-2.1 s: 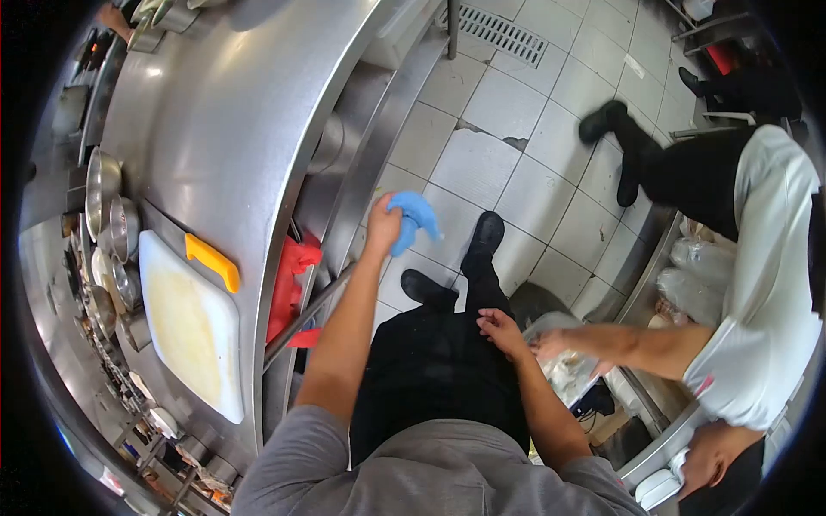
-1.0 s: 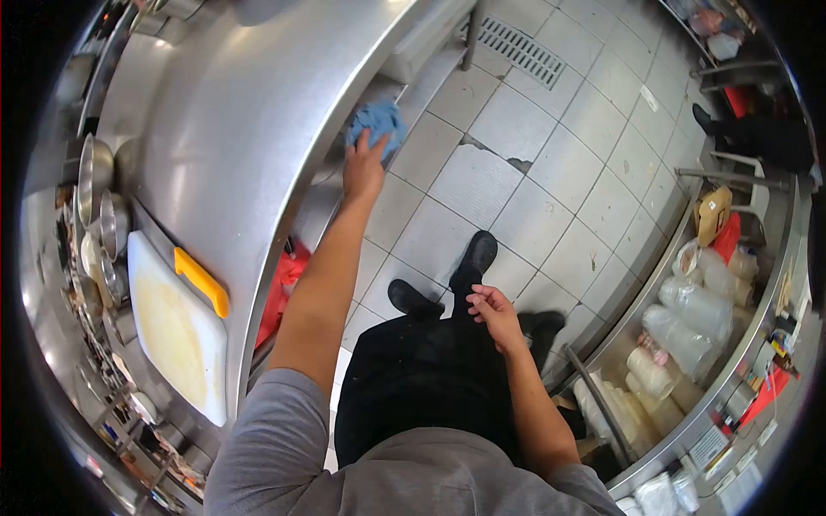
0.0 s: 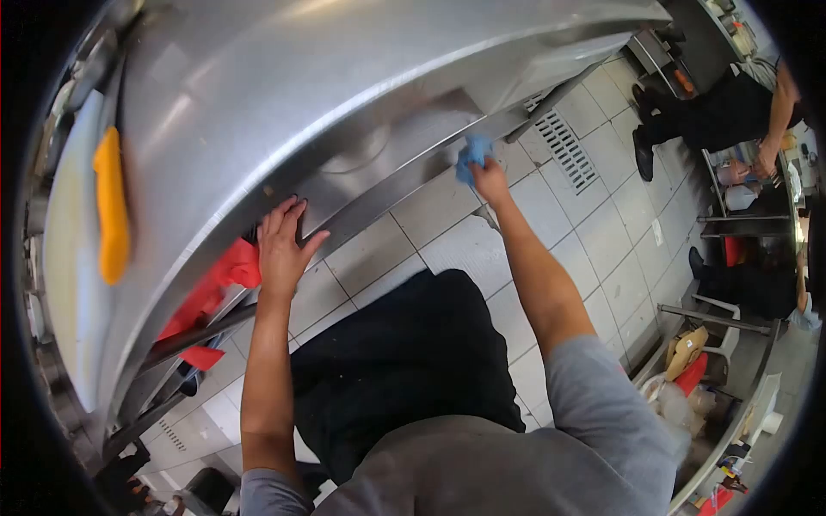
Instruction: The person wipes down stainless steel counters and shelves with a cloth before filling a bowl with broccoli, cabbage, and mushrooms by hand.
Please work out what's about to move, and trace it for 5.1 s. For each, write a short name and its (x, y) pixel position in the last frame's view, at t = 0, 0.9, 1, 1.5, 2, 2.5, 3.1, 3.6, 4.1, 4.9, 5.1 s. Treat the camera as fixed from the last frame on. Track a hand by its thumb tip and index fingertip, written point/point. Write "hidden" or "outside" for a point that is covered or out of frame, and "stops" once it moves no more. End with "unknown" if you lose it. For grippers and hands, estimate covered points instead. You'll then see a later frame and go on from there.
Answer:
blue cleaning cloth: (472, 157) (396, 180) (483, 162) (467, 136) (508, 103) (527, 104) (484, 194) (412, 171) stops
left hand: (322, 228)/(303, 202) (325, 238)/(306, 212) (325, 239)/(305, 213) (402, 215)/(411, 193) (445, 150)/(459, 121) (442, 149)/(456, 120) (443, 171)/(448, 147) (262, 142)/(248, 133) (288, 37)/(272, 26) (280, 47)/(261, 40) (268, 92)/(247, 85)
right hand: (468, 165)/(469, 169) (415, 189)/(411, 184) (483, 177)/(485, 176) (467, 159)/(466, 144) (483, 111)/(482, 101) (505, 107)/(513, 100) (488, 186)/(486, 180) (403, 192)/(404, 170) stops

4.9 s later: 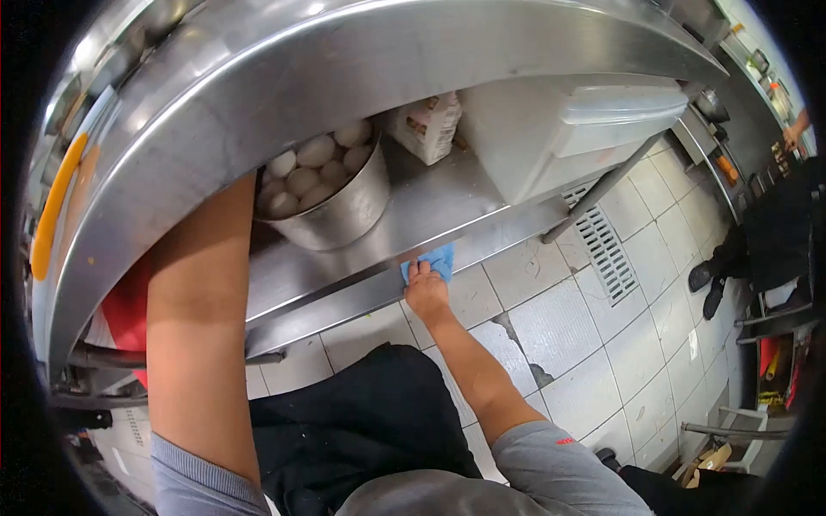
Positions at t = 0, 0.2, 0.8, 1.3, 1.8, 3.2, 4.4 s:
blue cleaning cloth: (430, 264) (430, 262) (353, 294) (539, 237) (336, 315) (376, 282) (318, 258)
left hand: (262, 86)/(250, 77) (234, 136)/(222, 125) (281, 244)/(254, 217) (281, 246)/(252, 220) (258, 332)/(251, 310) (227, 501)/(217, 483) (244, 502)/(236, 484)
right hand: (409, 288)/(417, 260) (410, 287)/(417, 259) (354, 316)/(347, 298) (530, 237)/(539, 238) (339, 327)/(339, 318) (354, 277)/(364, 257) (330, 266)/(317, 250)

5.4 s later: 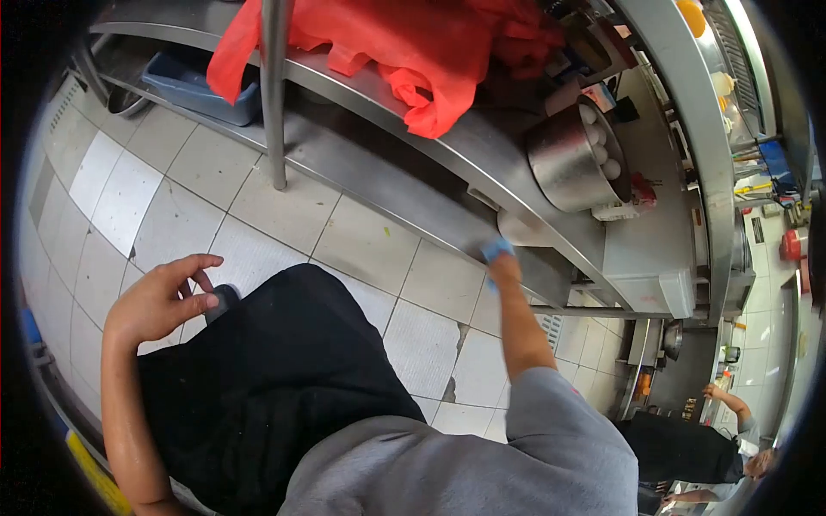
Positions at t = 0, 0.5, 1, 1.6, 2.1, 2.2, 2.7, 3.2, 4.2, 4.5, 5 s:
blue cleaning cloth: (497, 253) (468, 228) (295, 211) (301, 233) (165, 6) (163, 10) (175, 11) (118, 19) hidden hidden hidden
left hand: (215, 305)/(216, 265) (239, 292)/(244, 257) (204, 299)/(203, 264) (187, 264)/(194, 236) (125, 267)/(133, 261) (117, 295)/(124, 292) (54, 306)/(57, 299) unknown
right hand: (487, 264)/(492, 257) (444, 227)/(455, 213) (308, 198)/(291, 187) (311, 231)/(312, 210) (156, 35)/(169, 5) (155, 33)/(170, 6) (169, 14)/outside (117, 17)/(126, 12) unknown

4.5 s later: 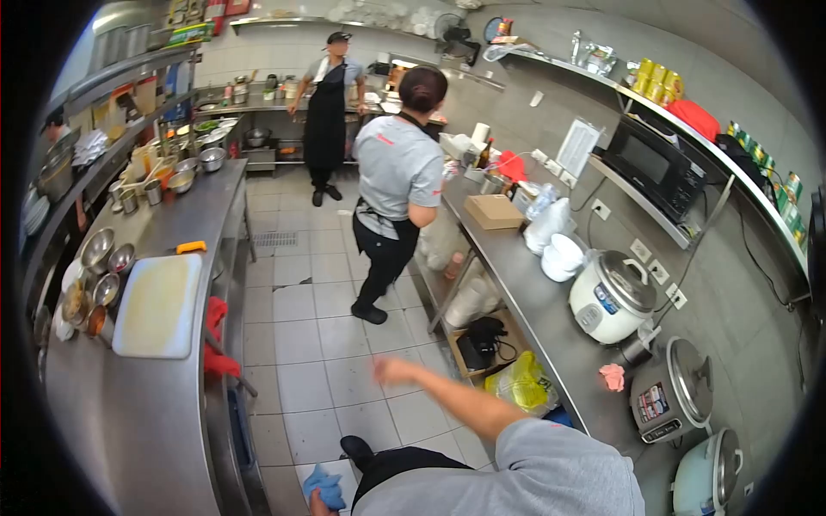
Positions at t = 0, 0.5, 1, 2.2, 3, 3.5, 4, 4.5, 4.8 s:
blue cleaning cloth: (323, 488) outside outside outside (239, 499) outside (216, 475) outside outside
left hand: (326, 479)/(329, 472) (323, 487)/(320, 480) outside outside (230, 484)/(220, 480) outside (207, 459)/(201, 454) outside outside
right hand: (379, 382)/(372, 374) (513, 97)/(534, 71) (433, 257)/(431, 243) (193, 486)/(180, 477) (200, 490)/(190, 476) (198, 485)/(194, 477) (197, 483)/(189, 473) (200, 482)/(199, 475) (202, 482)/(201, 476)

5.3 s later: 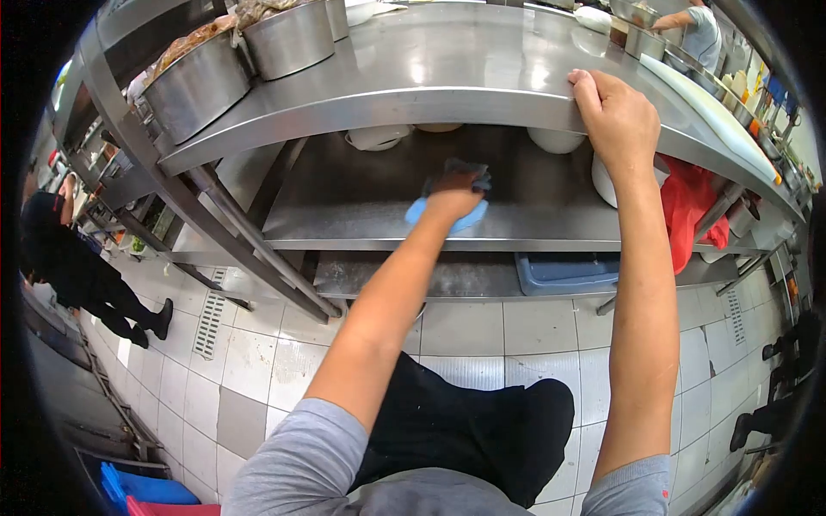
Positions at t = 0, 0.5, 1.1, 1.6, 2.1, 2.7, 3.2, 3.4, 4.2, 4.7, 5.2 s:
white ceramic bowl with squarish lid: (377, 135) (377, 135) (377, 135) (377, 135) (367, 139) (370, 137) (371, 137) (371, 137) (369, 136) (370, 135) (355, 149)
left hand: (479, 193)/(477, 175) (337, 149)/(338, 145) (356, 132)/(353, 124) (354, 130)/(351, 127) (337, 139)/(341, 142) (346, 130)/(348, 132) (338, 112)/(345, 114) (340, 126)/(347, 127) (342, 138)/(347, 148) (343, 139)/(345, 142) (329, 163)/(333, 163)
right hand: (584, 76)/(588, 94) (586, 74)/(590, 94) (581, 75)/(576, 79) (580, 74)/(577, 79) (581, 72)/(576, 75) (581, 74)/(577, 76) (584, 75)/(591, 95) (585, 76)/(592, 95) (581, 75)/(581, 84) (578, 78)/(581, 90) (588, 79)/(591, 91)

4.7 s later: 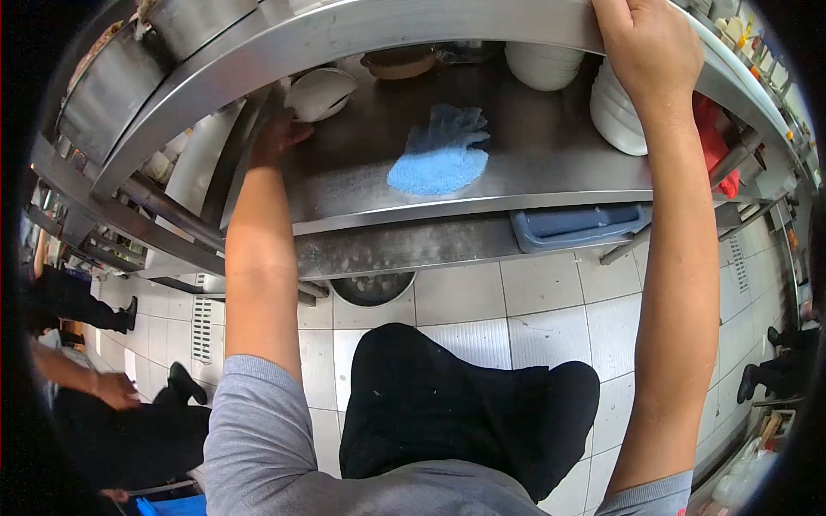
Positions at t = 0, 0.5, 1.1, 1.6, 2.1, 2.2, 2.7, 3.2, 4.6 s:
white ceramic bowl with squarish lid: (320, 94) (303, 114) (318, 170) (348, 245) outside hidden outside outside hidden
left hand: (292, 106)/(296, 109) (279, 135)/(285, 134) (273, 189)/(287, 202) (265, 254)/(286, 251) (84, 168)/(169, 145) (92, 75)/(177, 67) outside outside unknown
right hand: outside outside/(609, 1) outside/(615, 3) outside outside outside outside outside outside

